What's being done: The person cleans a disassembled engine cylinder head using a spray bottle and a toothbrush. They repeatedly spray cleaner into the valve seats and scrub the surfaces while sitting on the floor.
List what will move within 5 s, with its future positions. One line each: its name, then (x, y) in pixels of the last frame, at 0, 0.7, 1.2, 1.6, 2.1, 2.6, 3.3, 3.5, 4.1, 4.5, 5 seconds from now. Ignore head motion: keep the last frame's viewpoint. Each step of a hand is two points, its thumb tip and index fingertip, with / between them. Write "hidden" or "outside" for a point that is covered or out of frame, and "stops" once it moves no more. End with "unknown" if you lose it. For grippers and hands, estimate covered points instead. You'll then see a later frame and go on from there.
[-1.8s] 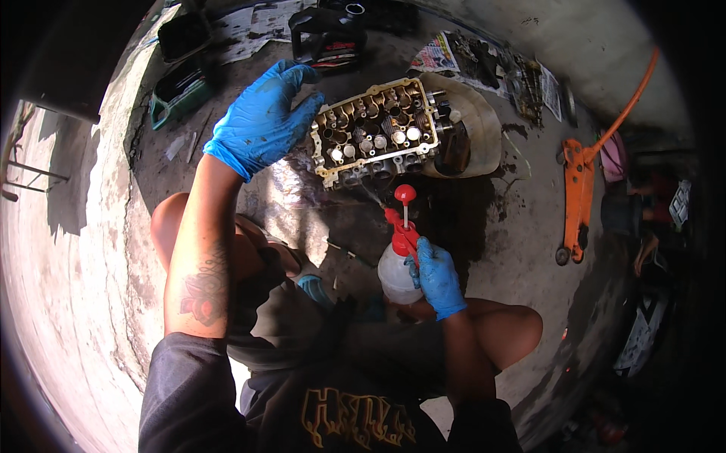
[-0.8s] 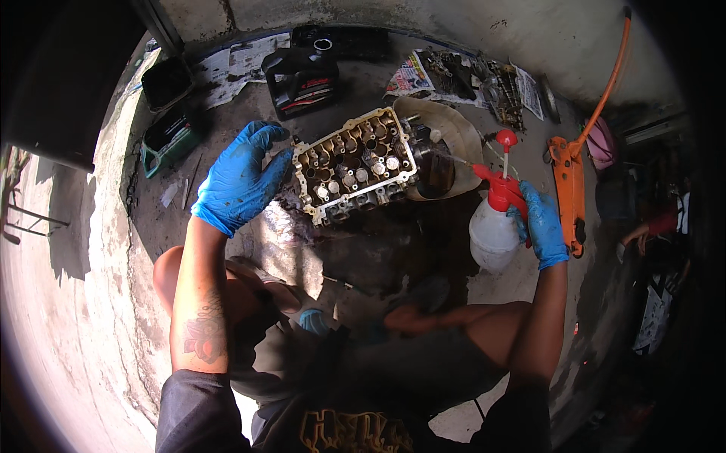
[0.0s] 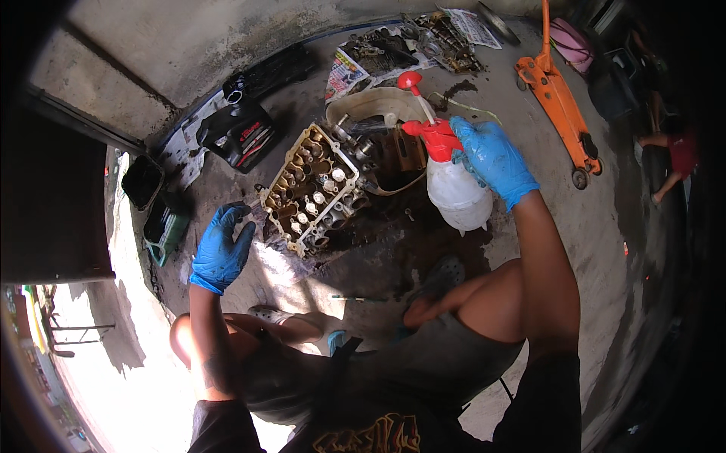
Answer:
white pump spray bottle with red top: (451, 172) (462, 180) (427, 192) (407, 184) (395, 184) (381, 188) (411, 209) (372, 223) (237, 242) (257, 277) (264, 270)
green and white toothbrush: (356, 299) (356, 299) (356, 299) (356, 299) (356, 299) (356, 299) (356, 299) (356, 299) (356, 299) (357, 275) (350, 253)
left hand: (250, 226)/(246, 211) (257, 222)/(255, 209) (257, 229)/(253, 214) (247, 231)/(244, 215) (239, 232)/(233, 216) (234, 234)/(230, 217) (229, 235)/(226, 220) (307, 241)/(322, 250) (241, 242)/(267, 263) (259, 264)/(265, 292) (268, 266)/(270, 282)
right hand: (452, 120)/(459, 153) (456, 135)/(465, 165) (419, 136)/(438, 165) (397, 135)/(413, 155) (387, 132)/(404, 155) (374, 142)/(388, 153) (392, 161)/(413, 178) (361, 188)/(375, 214) (352, 285)/(364, 280) (367, 285)/(371, 279) (335, 209)/(342, 203)

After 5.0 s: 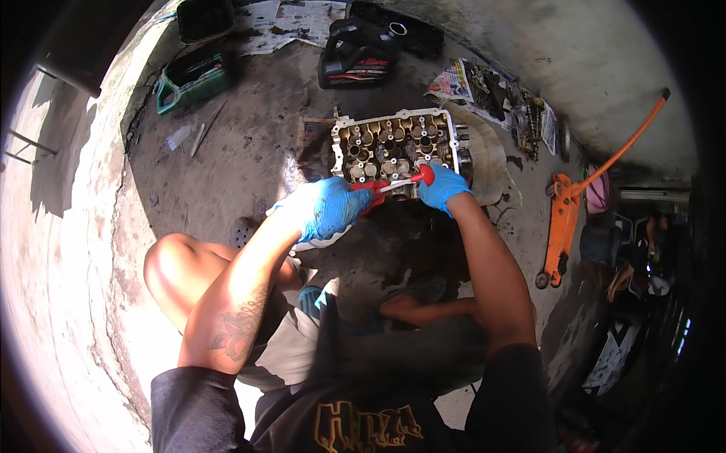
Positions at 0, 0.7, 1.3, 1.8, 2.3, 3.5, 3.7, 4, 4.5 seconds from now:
white pump spray bottle with red top: (354, 202) (354, 196) (356, 183) (348, 182) (363, 160) (382, 160) (384, 164) (386, 171) (395, 177)
green and white toothbrush: (380, 226) (407, 190) hidden hidden (463, 137) hidden hidden hidden hidden
left hand: (369, 202)/(346, 215) (358, 196)/(340, 216) (361, 180)/(347, 205) (359, 190)/(345, 202) (373, 167)/(357, 189) (389, 152)/(373, 189) (392, 156)/(374, 194) (398, 163)/(377, 196) (402, 175)/(385, 202)
right hand: (422, 188)/(423, 186) (408, 206)/(411, 192) (412, 168)/(414, 167) (406, 167)/(409, 166) (469, 141)/(467, 136) (456, 102)/(457, 104) (448, 118)/(448, 117) (442, 125)/(442, 123) (444, 153)/(447, 152)

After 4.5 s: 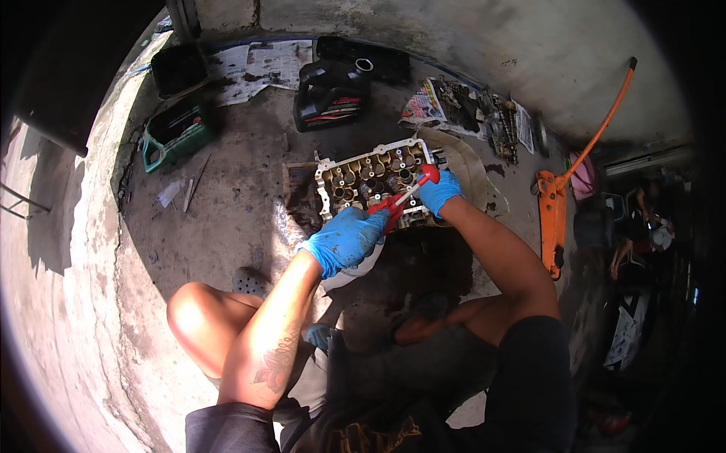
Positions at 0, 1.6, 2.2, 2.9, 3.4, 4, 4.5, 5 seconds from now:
white pump spray bottle with red top: (380, 217) (343, 208) (338, 219) (308, 238) (300, 242) (285, 249) (292, 256) (324, 241)
left hand: (386, 215)/(374, 241) (343, 204)/(338, 235) (343, 213)/(332, 240) (317, 219)/(308, 249) (309, 224)/(297, 250) (298, 230)/(284, 259) (307, 237)/(292, 264) (338, 245)/(320, 257)
right hand: (424, 181)/(427, 179) (399, 132)/(400, 132) (400, 141)/(401, 141) (394, 203)/(396, 199) (367, 202)/(369, 202) (347, 220)/(343, 217) (356, 229)/(356, 224) (402, 245)/(396, 239)

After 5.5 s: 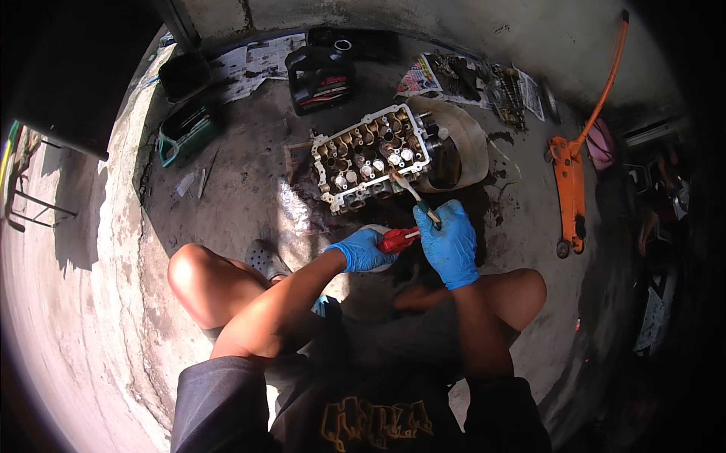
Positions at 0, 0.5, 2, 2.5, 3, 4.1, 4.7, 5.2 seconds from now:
white pump spray bottle with red top: (385, 243) (400, 259) (392, 250) (384, 250) hidden (397, 248) stops
green and white toothbrush: (420, 202) (454, 220) (396, 222) (380, 221) (368, 208) (408, 218) (394, 221) (397, 216)
left hand: (399, 259)/(395, 254) (413, 274)/(403, 272) (409, 271)/(402, 270) (401, 267)/(396, 268) (396, 262)/(394, 259) (406, 267)/(398, 268) (410, 267)/(404, 267) (413, 263)/(404, 263)
right hand: (416, 210)/(435, 219) (440, 228)/(446, 244) (402, 227)/(414, 236) (400, 234)/(405, 233) (397, 229)/(395, 227) (419, 230)/(419, 231) (405, 227)/(414, 232) (408, 221)/(419, 228)

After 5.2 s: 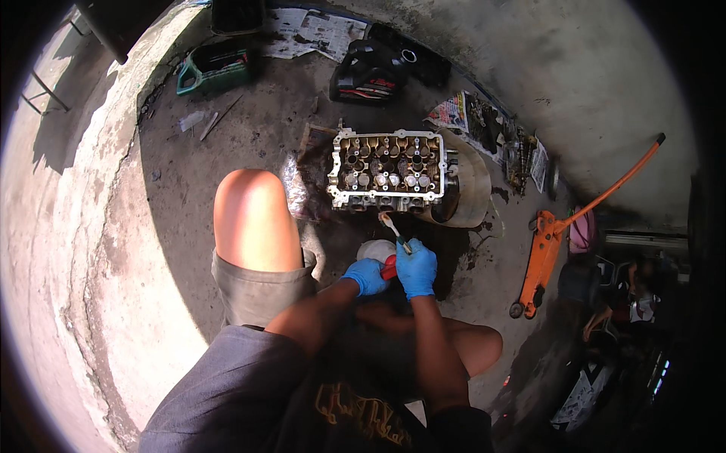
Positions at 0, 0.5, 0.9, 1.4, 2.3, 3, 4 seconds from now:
white pump spray bottle with red top: (381, 258) (386, 259) (386, 259) (389, 259) (386, 250) (364, 242) (356, 240)
green and white toothbrush: (397, 234) (440, 232) (442, 230) (432, 228) (424, 218) (377, 203) (379, 216)
left hand: (391, 280)/(381, 277) (391, 281)/(384, 277) (392, 280)/(384, 277) (394, 282)/(390, 279) (398, 265)/(389, 264) (379, 265)/(366, 267) (369, 260)/(362, 259)
right hand: (406, 242)/(413, 252) (425, 242)/(429, 253) (421, 238)/(425, 252) (430, 238)/(433, 248) (420, 217)/(427, 213) (381, 221)/(389, 225) (383, 219)/(387, 216)

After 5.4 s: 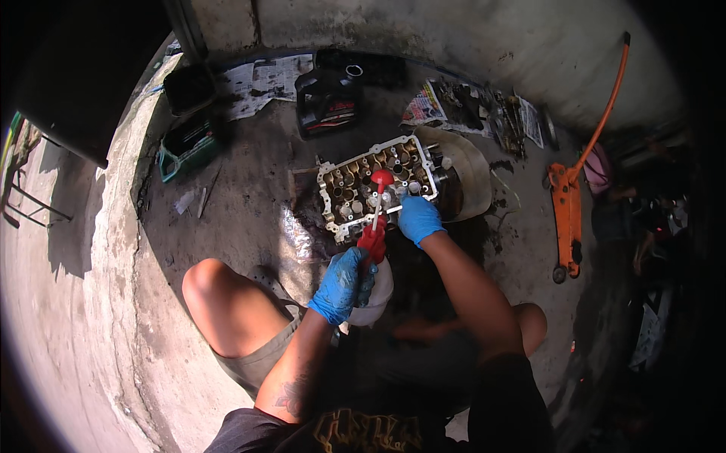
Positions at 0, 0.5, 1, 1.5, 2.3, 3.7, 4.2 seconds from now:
white pump spray bottle with red top: (371, 270) (361, 265) (356, 258) (356, 252) (369, 245) (371, 253) (376, 253)
green and white toothbrush: (404, 193) (404, 179) (403, 165) (403, 152) hidden (416, 172) (419, 166)
right hand: (406, 209)/(408, 205) (407, 203)/(409, 200) (403, 202)/(404, 199) (420, 143)/(414, 142) (421, 133)/(422, 133) (421, 182)/(422, 178) (433, 179)/(428, 171)

